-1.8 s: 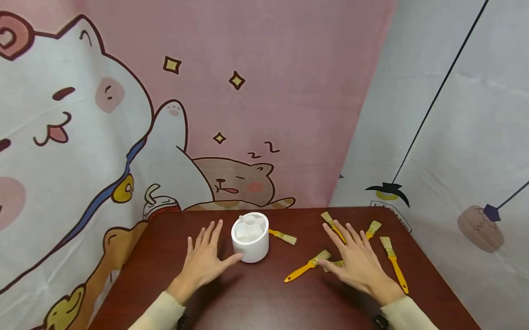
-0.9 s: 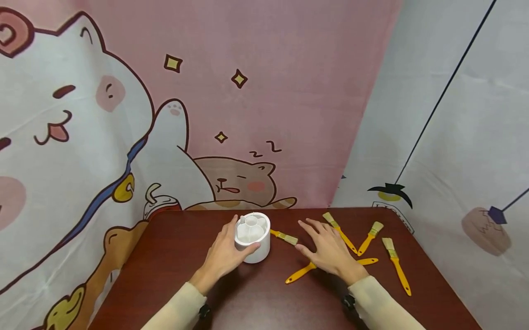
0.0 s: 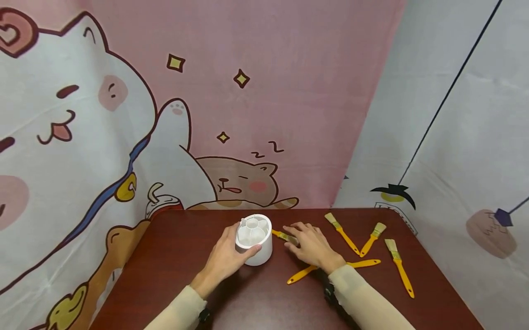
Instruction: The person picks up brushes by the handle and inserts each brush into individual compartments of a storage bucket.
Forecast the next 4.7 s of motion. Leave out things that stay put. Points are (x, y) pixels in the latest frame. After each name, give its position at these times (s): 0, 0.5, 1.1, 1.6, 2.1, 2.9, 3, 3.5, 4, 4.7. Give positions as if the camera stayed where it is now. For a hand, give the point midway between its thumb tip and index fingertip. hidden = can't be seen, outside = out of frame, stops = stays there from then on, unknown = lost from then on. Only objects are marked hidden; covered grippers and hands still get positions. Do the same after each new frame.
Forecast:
white compartmented storage bucket: (255, 240) (255, 241) (256, 242) (257, 244) (262, 251) (273, 257) stops
yellow-handled paintbrush: (279, 234) (279, 235) (287, 238) (297, 234) (309, 231) (319, 228) (320, 228) (314, 226) (304, 230) (287, 240)
left hand: (255, 234) (256, 235) (257, 237) (258, 238) (265, 245) (275, 251) stops
right hand: (290, 237) (286, 242) (298, 241) (305, 236) (319, 229) (329, 226) (328, 227) (323, 226) (313, 230) (293, 242)

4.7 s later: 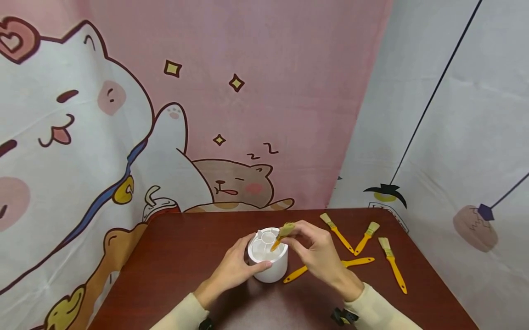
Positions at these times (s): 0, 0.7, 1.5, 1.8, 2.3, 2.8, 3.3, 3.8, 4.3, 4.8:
yellow-handled paintbrush: (281, 237) (275, 250) (270, 256) (265, 258) (262, 257) (260, 256) (260, 255) (256, 255) (252, 249) (251, 246)
right hand: (288, 240) (282, 251) (278, 257) (274, 259) (280, 254) (296, 241) (317, 228) (329, 233) (323, 254) (311, 265)

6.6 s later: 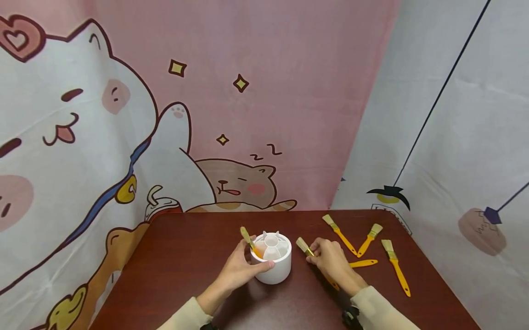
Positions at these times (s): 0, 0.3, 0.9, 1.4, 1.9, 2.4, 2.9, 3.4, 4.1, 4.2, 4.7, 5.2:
yellow-handled paintbrush: (317, 261) (317, 257) (317, 250) (315, 247) (311, 243) (301, 238) (296, 236) (288, 232) (277, 238) (276, 238) (274, 245) (273, 251)
right hand: (315, 256) (317, 253) (318, 245) (316, 241) (311, 238) (303, 233) (299, 232) (292, 230) (283, 236) (283, 237) (280, 244) (279, 250)

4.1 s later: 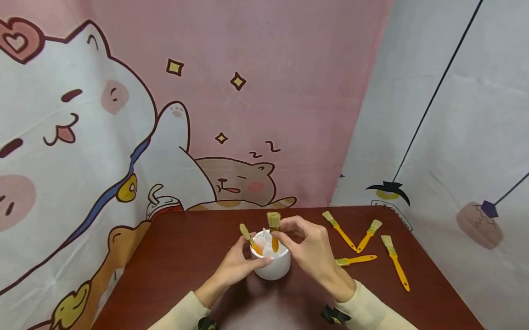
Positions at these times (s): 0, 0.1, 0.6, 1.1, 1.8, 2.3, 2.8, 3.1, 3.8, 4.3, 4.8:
yellow-handled paintbrush: (252, 242) (253, 242) (253, 243) (253, 243) (252, 243) (253, 243) (252, 242) (251, 241) (253, 234) stops
yellow-handled paintbrush: (274, 234) (273, 234) (271, 240) (271, 247) (270, 250) (269, 254) (266, 254) (266, 254) (260, 252) stops
right hand: (281, 232) (281, 233) (278, 240) (277, 246) (280, 250) (277, 255) (277, 255) (276, 256) (295, 245) (326, 239) (350, 250)

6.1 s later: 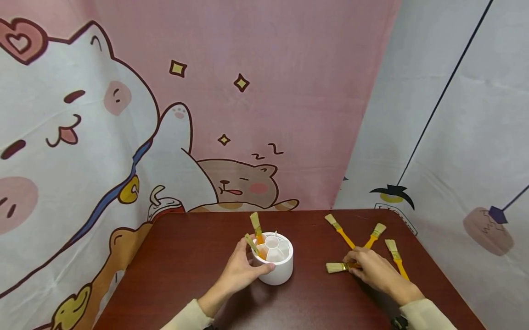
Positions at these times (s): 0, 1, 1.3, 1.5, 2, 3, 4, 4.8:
yellow-handled paintbrush: (352, 266) (347, 259) (344, 256) (341, 254) (332, 252) (305, 243) (282, 246) (279, 252)
right hand: (352, 270) (346, 260) (343, 256) (339, 254) (332, 250) (311, 243) (288, 246) (284, 254)

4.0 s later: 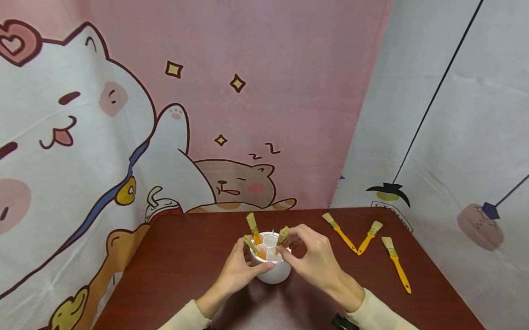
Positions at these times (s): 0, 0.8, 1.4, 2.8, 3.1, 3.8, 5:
yellow-handled paintbrush: (279, 245) (276, 251) (275, 255) (272, 258) (271, 258) (265, 256) (264, 255)
right hand: (286, 245) (282, 253) (285, 257) (280, 261) (280, 261) (297, 249) (323, 238)

